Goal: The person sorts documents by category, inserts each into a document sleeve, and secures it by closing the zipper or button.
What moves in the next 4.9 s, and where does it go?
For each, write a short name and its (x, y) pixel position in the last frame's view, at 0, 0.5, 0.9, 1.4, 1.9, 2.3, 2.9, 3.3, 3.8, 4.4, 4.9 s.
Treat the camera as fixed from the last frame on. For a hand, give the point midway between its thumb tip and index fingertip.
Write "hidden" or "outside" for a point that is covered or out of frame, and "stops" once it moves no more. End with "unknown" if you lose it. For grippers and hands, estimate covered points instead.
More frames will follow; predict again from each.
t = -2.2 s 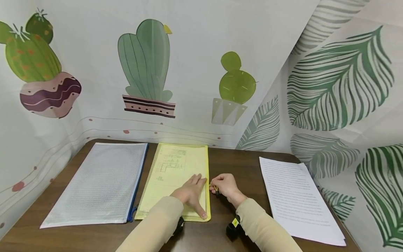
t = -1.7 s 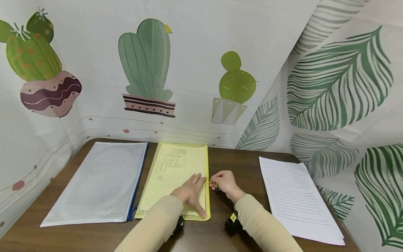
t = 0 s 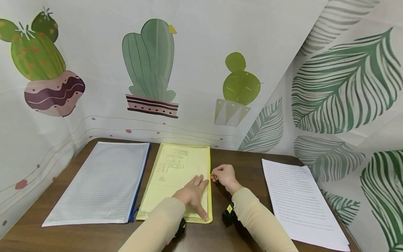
right hand: (213, 173) (213, 171) (213, 169) (213, 165) (213, 162) (212, 159) (213, 157) (213, 155) (213, 153) (213, 150) (213, 145)

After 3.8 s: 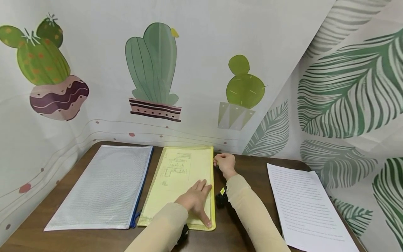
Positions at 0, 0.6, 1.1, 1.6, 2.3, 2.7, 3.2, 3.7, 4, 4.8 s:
right hand: (216, 157) (216, 153) (216, 149) (216, 147) (222, 159) (222, 161) (224, 166) (224, 165) (223, 165) (230, 168)

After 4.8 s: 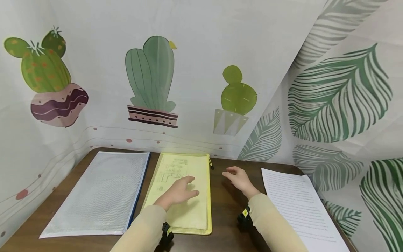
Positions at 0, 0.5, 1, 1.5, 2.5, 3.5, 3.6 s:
left hand: (197, 185) (181, 182) (165, 183) (154, 184) (143, 188) (136, 195) (136, 195)
right hand: (226, 172) (241, 176) (254, 176) (267, 183) (289, 193) (306, 205) (307, 205)

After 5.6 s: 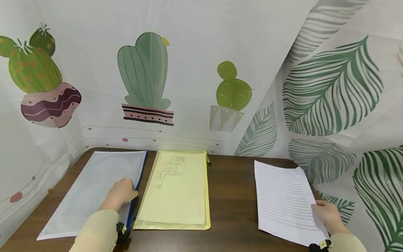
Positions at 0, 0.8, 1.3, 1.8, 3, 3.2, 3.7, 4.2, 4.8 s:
clear mesh sleeve with blue zipper: (100, 192) (101, 192) (101, 191) (108, 190) (120, 187) (122, 186) (127, 186) (131, 186) (136, 187)
stack of white printed papers: (287, 201) (279, 196) (269, 192) (261, 191) (246, 188) (243, 187) (234, 186) (224, 185) (215, 185)
left hand: (133, 193) (130, 193) (128, 191) (133, 189) (145, 184) (147, 184) (151, 183) (155, 184) (162, 185)
right hand: (316, 206) (309, 200) (297, 196) (287, 196) (274, 192) (270, 191) (259, 188) (249, 187) (240, 186)

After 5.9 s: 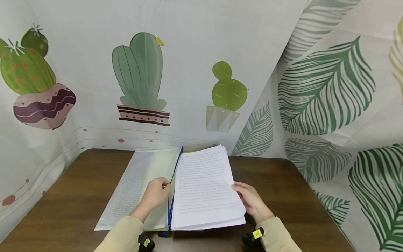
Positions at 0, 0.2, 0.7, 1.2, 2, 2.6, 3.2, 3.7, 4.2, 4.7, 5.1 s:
stack of white printed papers: (205, 187) (205, 186) (203, 182) (203, 181) (202, 188) (200, 185) (199, 184) (198, 184) (195, 184) (195, 187) (194, 187)
left hand: (170, 186) (171, 187) (171, 189) (172, 191) stops
right hand: (231, 185) (231, 183) (230, 179) (229, 176) (225, 193) (223, 192) (223, 190) (222, 189) (217, 189) (220, 185) (220, 188)

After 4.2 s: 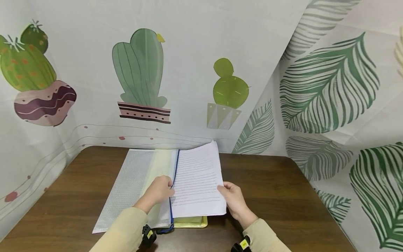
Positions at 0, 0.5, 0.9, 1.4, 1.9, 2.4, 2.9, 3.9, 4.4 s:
clear mesh sleeve with blue zipper: (140, 188) (139, 188) (139, 187) (139, 187) (142, 190) (143, 190) (145, 190) (151, 188) (152, 188)
left hand: (171, 189) (171, 192) (171, 191) (171, 190) (173, 191) (174, 191) (176, 191) (180, 190) (180, 189)

